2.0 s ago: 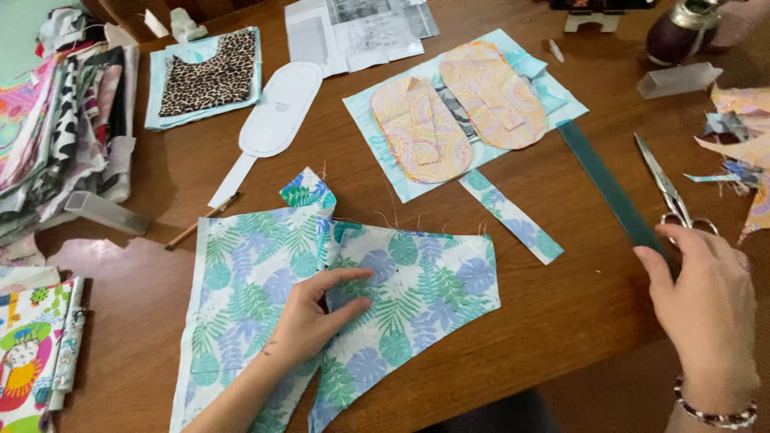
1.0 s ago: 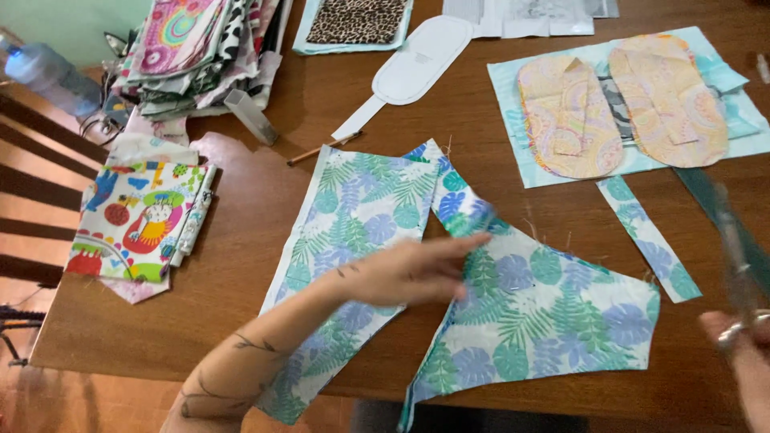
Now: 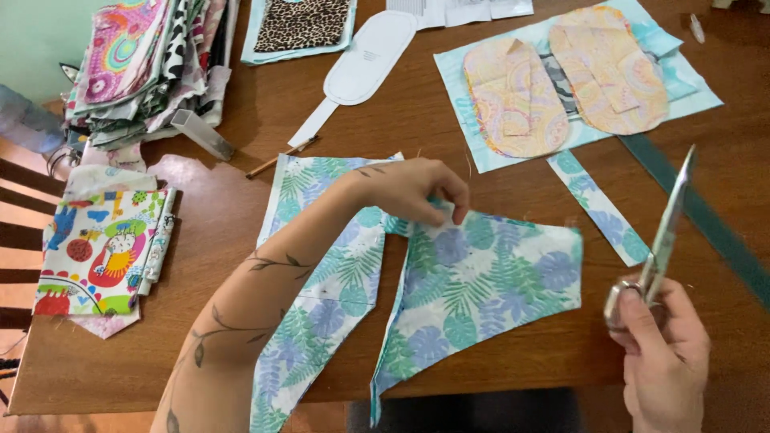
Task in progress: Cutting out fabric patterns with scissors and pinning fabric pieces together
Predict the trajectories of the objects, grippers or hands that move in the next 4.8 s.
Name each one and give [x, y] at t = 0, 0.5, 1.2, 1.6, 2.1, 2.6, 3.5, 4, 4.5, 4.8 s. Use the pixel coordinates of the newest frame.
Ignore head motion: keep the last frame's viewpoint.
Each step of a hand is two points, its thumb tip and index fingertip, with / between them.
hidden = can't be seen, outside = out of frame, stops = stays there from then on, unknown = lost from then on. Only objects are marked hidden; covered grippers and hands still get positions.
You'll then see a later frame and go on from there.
metal scissors: [657, 259] [671, 287] [578, 293] [475, 315] [467, 295] [435, 284] [489, 300] [502, 307] stops
pinned leaf-print fabric piece: [475, 277] [479, 286] [475, 237] [469, 264] [477, 262] [477, 259] [471, 260] [468, 256] [477, 269] [478, 270]
left hand: [438, 218]/[452, 226] [498, 272]/[482, 239] [446, 220]/[446, 221] [447, 246]/[404, 256] [450, 251]/[418, 262] [450, 250]/[410, 261] [450, 250]/[400, 262] [449, 244]/[425, 259] [456, 260]/[418, 276] [456, 261]/[428, 278]
right hand: [631, 294]/[625, 287] [586, 305]/[576, 309] [560, 370]/[554, 336] [540, 385]/[501, 331] [524, 380]/[518, 356] [527, 391]/[515, 356] [520, 386]/[561, 386] [516, 385]/[566, 382] [523, 389]/[527, 355] [527, 396]/[525, 349]

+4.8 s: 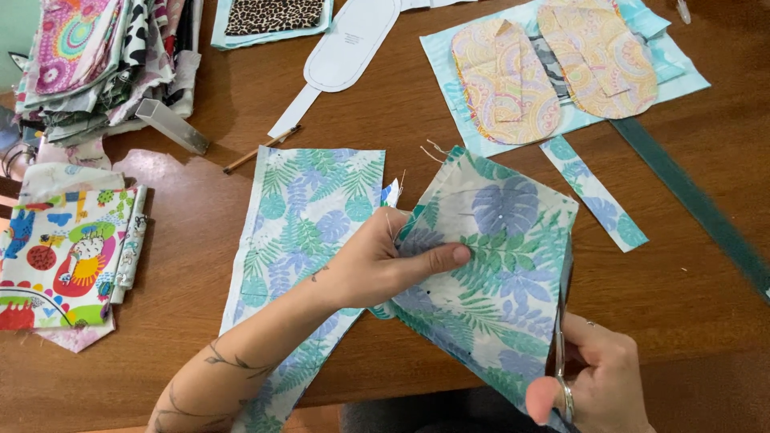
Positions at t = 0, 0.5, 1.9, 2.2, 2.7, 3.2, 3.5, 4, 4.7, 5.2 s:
metal scissors: [561, 331] [561, 327] [563, 322] [562, 325] [570, 328] [579, 328] [576, 327] [564, 329] [568, 340] [562, 338]
pinned leaf-print fabric piece: [487, 267] [484, 266] [480, 290] [476, 288] [465, 286] [456, 284] [452, 285] [452, 313] [438, 316] [425, 306]
left hand: [464, 258]/[434, 277] [462, 256]/[431, 269] [465, 283]/[424, 291] [461, 278]/[422, 286] [452, 278]/[415, 282] [446, 275]/[416, 282] [441, 276]/[407, 280] [459, 309]/[404, 296] [441, 318]/[412, 309] [439, 292]/[453, 252]
right hand: [537, 393]/[529, 342] [529, 382]/[567, 376] [543, 383]/[556, 378] [548, 393]/[573, 388] [560, 401]/[582, 390] [561, 393]/[607, 393] [565, 404]/[606, 392] [557, 408]/[589, 381] [559, 419]/[618, 391] [547, 409]/[587, 404]

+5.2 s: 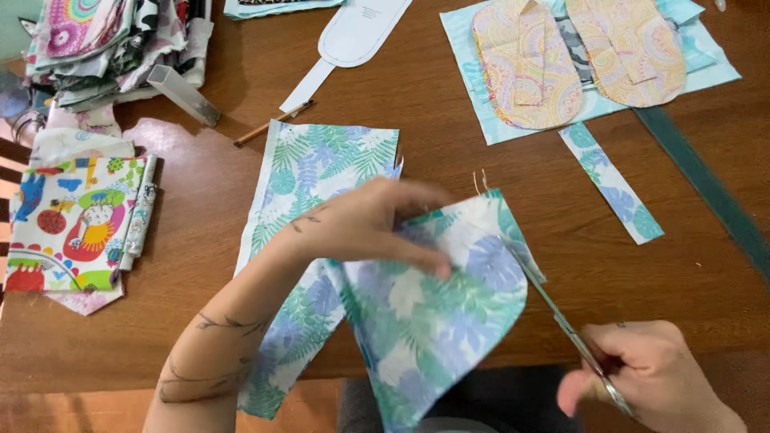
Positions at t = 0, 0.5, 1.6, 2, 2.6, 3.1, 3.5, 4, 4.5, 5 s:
metal scissors: [568, 330] [549, 316] [604, 332] [595, 335] [581, 331] [583, 336] [580, 337] [577, 334] [581, 344] [592, 356]
pinned leaf-print fabric piece: [433, 289] [428, 260] [495, 255] [484, 254] [464, 248] [471, 262] [469, 260] [458, 254] [463, 252] [472, 262]
left hand: [449, 275]/[464, 236] [495, 361]/[496, 365] [527, 306]/[495, 261] [510, 305]/[481, 261] [489, 299]/[466, 258] [494, 320]/[482, 277] [489, 319]/[474, 271] [477, 313]/[466, 266] [476, 314]/[473, 273] [479, 330]/[477, 274]
right hand: [549, 398]/[589, 397] [538, 390]/[575, 372] [602, 410]/[585, 394] [586, 413]/[590, 407] [592, 413]/[586, 406] [586, 412]/[576, 403] [577, 412]/[590, 406] [568, 411]/[598, 415] [573, 414]/[613, 427] outside/[621, 422]

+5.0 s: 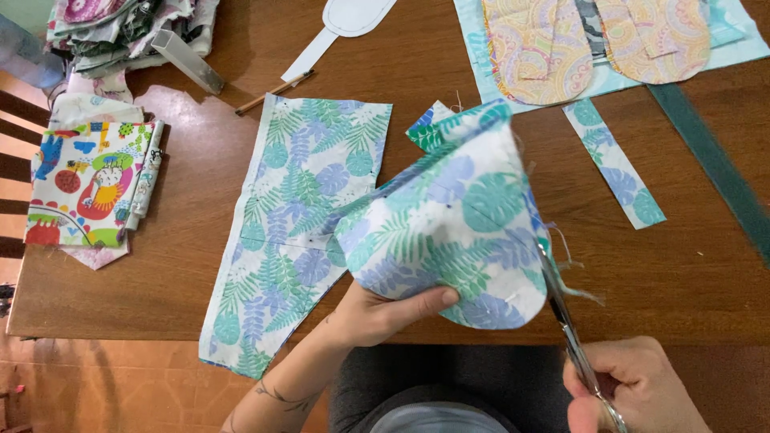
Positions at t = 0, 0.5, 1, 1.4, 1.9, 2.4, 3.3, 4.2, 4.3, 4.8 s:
metal scissors: [570, 337] [564, 333] [561, 340] [558, 338] [544, 322] [541, 314] [532, 291] [535, 282] [534, 283] [535, 290]
pinned leaf-print fabric piece: [448, 231] [456, 246] [446, 247] [448, 243] [437, 185] [466, 182] [459, 157] [471, 186] [470, 184] [488, 204]
left hand: [448, 299]/[452, 244] [448, 313]/[459, 272] [433, 310]/[445, 259] [430, 307]/[443, 256] [408, 218]/[422, 203] [440, 229]/[459, 197] [433, 204]/[451, 178] [446, 235]/[467, 217] [445, 233]/[466, 215] [450, 251]/[471, 232]
right hand: [581, 417]/[594, 405] [566, 408]/[594, 403] [557, 410]/[607, 404] [546, 401]/[597, 416] [521, 382]/[552, 400] [517, 391]/[547, 375] [496, 343]/[512, 363] [490, 334]/[533, 364] [492, 334]/[512, 364] [501, 351]/[522, 359]

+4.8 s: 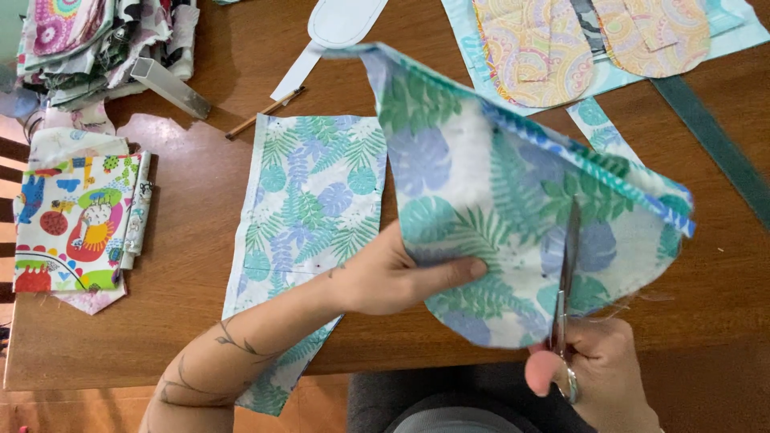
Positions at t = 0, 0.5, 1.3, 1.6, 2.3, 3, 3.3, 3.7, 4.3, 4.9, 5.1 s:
metal scissors: [562, 303] [568, 293] [553, 291] [550, 292] [529, 302] [523, 308] [521, 297] [516, 298] [510, 294] [518, 304] [523, 313]
pinned leaf-print fabric piece: [511, 223] [513, 230] [500, 235] [493, 233] [484, 248] [444, 260] [440, 263] [431, 263] [422, 268] [412, 275] [417, 281]
left hand: [476, 275]/[495, 252] [484, 283]/[502, 266] [439, 195]/[358, 156] [427, 195]/[422, 205] [481, 244]/[482, 94] [464, 193]/[450, 209] [470, 205]/[450, 216] [458, 208]/[447, 215] [450, 210]/[433, 216] [440, 223]/[423, 225] [452, 226]/[428, 231]
right hand: [537, 373]/[553, 373] [529, 351]/[580, 364] [520, 351]/[522, 376] [517, 357]/[561, 379] [507, 358]/[511, 373] [497, 367]/[529, 378] [506, 373]/[530, 365] [490, 364]/[523, 375] [484, 360]/[500, 379] [496, 368]/[506, 382] [516, 393]/[542, 375]

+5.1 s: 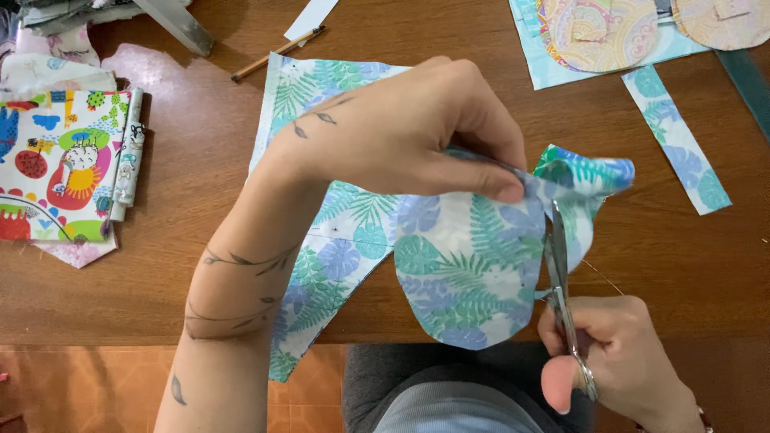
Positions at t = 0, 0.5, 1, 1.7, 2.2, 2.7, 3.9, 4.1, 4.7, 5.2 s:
metal scissors: [559, 295] [555, 284] [555, 285] [560, 291] [578, 281] [623, 220] [619, 264] [621, 264] [624, 272] [630, 280]
pinned leaf-print fabric piece: [475, 255] [462, 273] [454, 267] [452, 273] [458, 262] [524, 168] [526, 205] [527, 203] [511, 205] [533, 184]
left hand: [526, 195]/[491, 200] [521, 243]/[612, 93] [508, 236]/[597, 69] [493, 248]/[574, 86] [511, 220]/[575, 97] [533, 107]/[477, 105] [577, 208]/[574, 187] [576, 207]/[567, 182] [559, 208]/[558, 182] [580, 194]/[559, 189]
right hand: [555, 377]/[570, 358] [558, 373]/[573, 353] [535, 371]/[581, 358] [555, 380]/[583, 379] [577, 355]/[587, 375] [594, 292]/[626, 314] [594, 355]/[639, 338] [599, 359]/[643, 345] [601, 356]/[643, 362] [612, 377]/[646, 354]

